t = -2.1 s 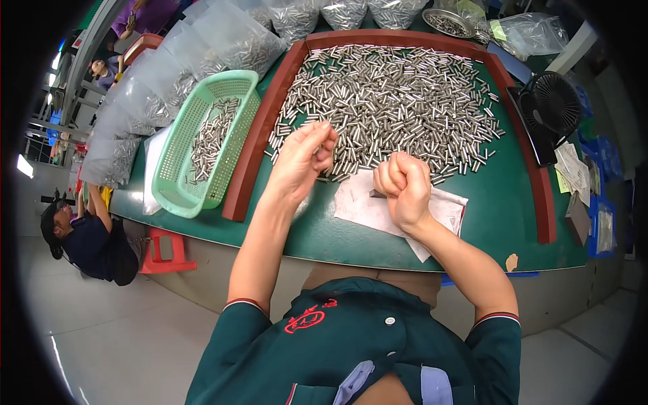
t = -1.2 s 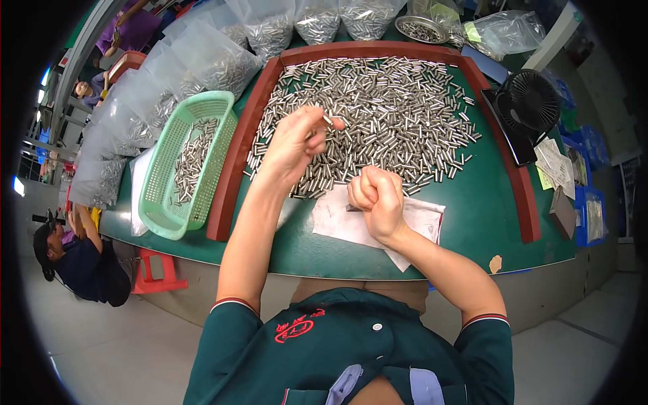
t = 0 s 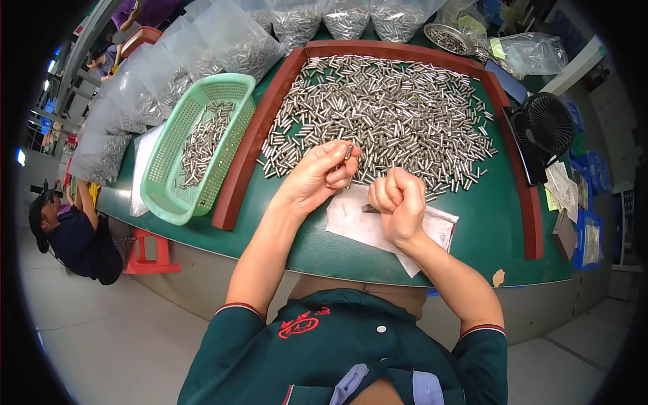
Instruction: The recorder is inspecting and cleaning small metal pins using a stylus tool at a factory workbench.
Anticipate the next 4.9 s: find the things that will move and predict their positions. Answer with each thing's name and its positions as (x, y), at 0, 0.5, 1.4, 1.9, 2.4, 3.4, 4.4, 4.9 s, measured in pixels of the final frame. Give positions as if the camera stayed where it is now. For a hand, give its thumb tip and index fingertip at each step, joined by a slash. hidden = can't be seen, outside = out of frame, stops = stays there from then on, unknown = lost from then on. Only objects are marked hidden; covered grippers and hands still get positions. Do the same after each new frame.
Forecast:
small steel pin: hidden hidden (377, 127) (367, 142) (361, 144) hidden hidden hidden
left hand: (341, 146)/(354, 152) (332, 130)/(351, 147) (368, 120)/(366, 123) (355, 137)/(368, 140) (351, 137)/(367, 145) (368, 138)/(359, 131) (347, 146)/(358, 148) (349, 149)/(357, 155)

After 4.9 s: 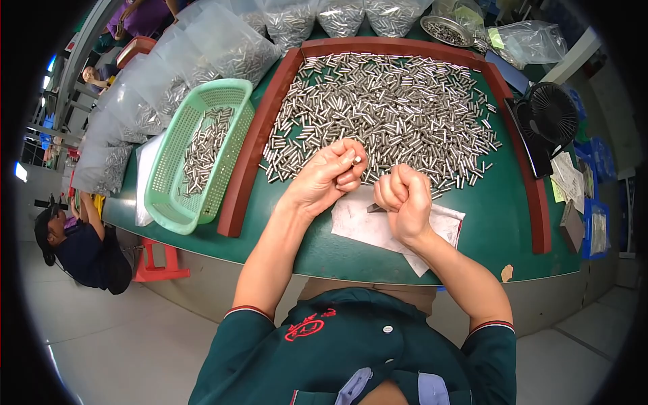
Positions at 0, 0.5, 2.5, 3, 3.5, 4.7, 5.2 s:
small steel pin: hidden hidden hidden hidden hidden (359, 135) (364, 149)
left hand: (350, 151)/(358, 156) (354, 154)/(359, 161) (348, 134)/(358, 145) (359, 141)/(358, 161) (365, 151)/(364, 142) (350, 136)/(357, 132) (355, 147)/(364, 143)

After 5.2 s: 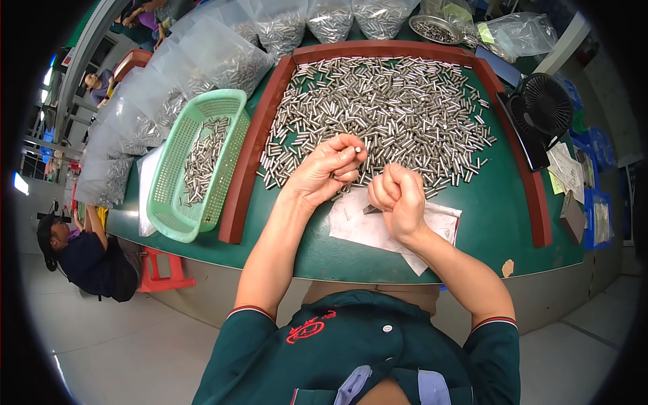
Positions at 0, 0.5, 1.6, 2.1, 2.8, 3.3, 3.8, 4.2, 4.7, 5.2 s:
dark metal stylus tool: (380, 201) (388, 194) (378, 205) (394, 191) (397, 185) (408, 188) (408, 187) (402, 187) stops
small steel pin: (357, 150) (365, 203) (364, 206) (343, 201) (332, 195) hidden hidden hidden hidden hidden
small steel pin: hidden hidden hidden hidden hidden hidden (332, 136) (346, 171) (362, 211) (367, 206)
handful of steel pins: hidden hidden hidden hidden (326, 210) (318, 191) (310, 171) (319, 181) (329, 193) (339, 205)
left hand: (349, 149)/(357, 145) (358, 202)/(354, 199) (356, 210)/(353, 209) (338, 206)/(339, 203) (319, 172)/(335, 188) (356, 138)/(349, 134) (317, 134)/(319, 140) (318, 144)/(321, 149) (355, 178)/(366, 183) (362, 208)/(357, 207)

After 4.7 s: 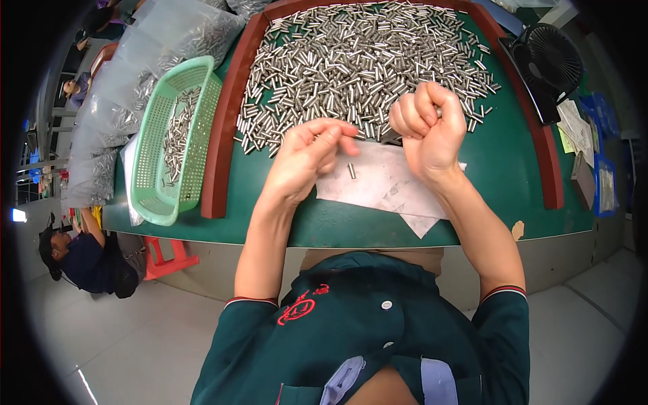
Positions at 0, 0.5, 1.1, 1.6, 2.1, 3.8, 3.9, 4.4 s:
dark metal stylus tool: (391, 137) (393, 140) (389, 140) (386, 148) (369, 162) hidden hidden (365, 163)
small steel pin: (351, 170) (357, 163) (339, 157) (353, 161) (353, 163) (332, 149) (331, 150) hidden
handful of steel pins: (312, 152) (325, 165) (310, 185) hidden hidden (318, 177) (317, 178) (314, 190)
left hand: (340, 132)/(354, 137) (351, 167)/(346, 166) (330, 158)/(337, 153) (348, 164)/(345, 159) (344, 168)/(340, 166) (322, 148)/(339, 140) (321, 148)/(339, 140) (322, 150)/(339, 151)
right hand: (425, 87)/(432, 122) (428, 88)/(433, 123) (424, 90)/(431, 123) (416, 95)/(426, 130) (390, 112)/(401, 146) unknown

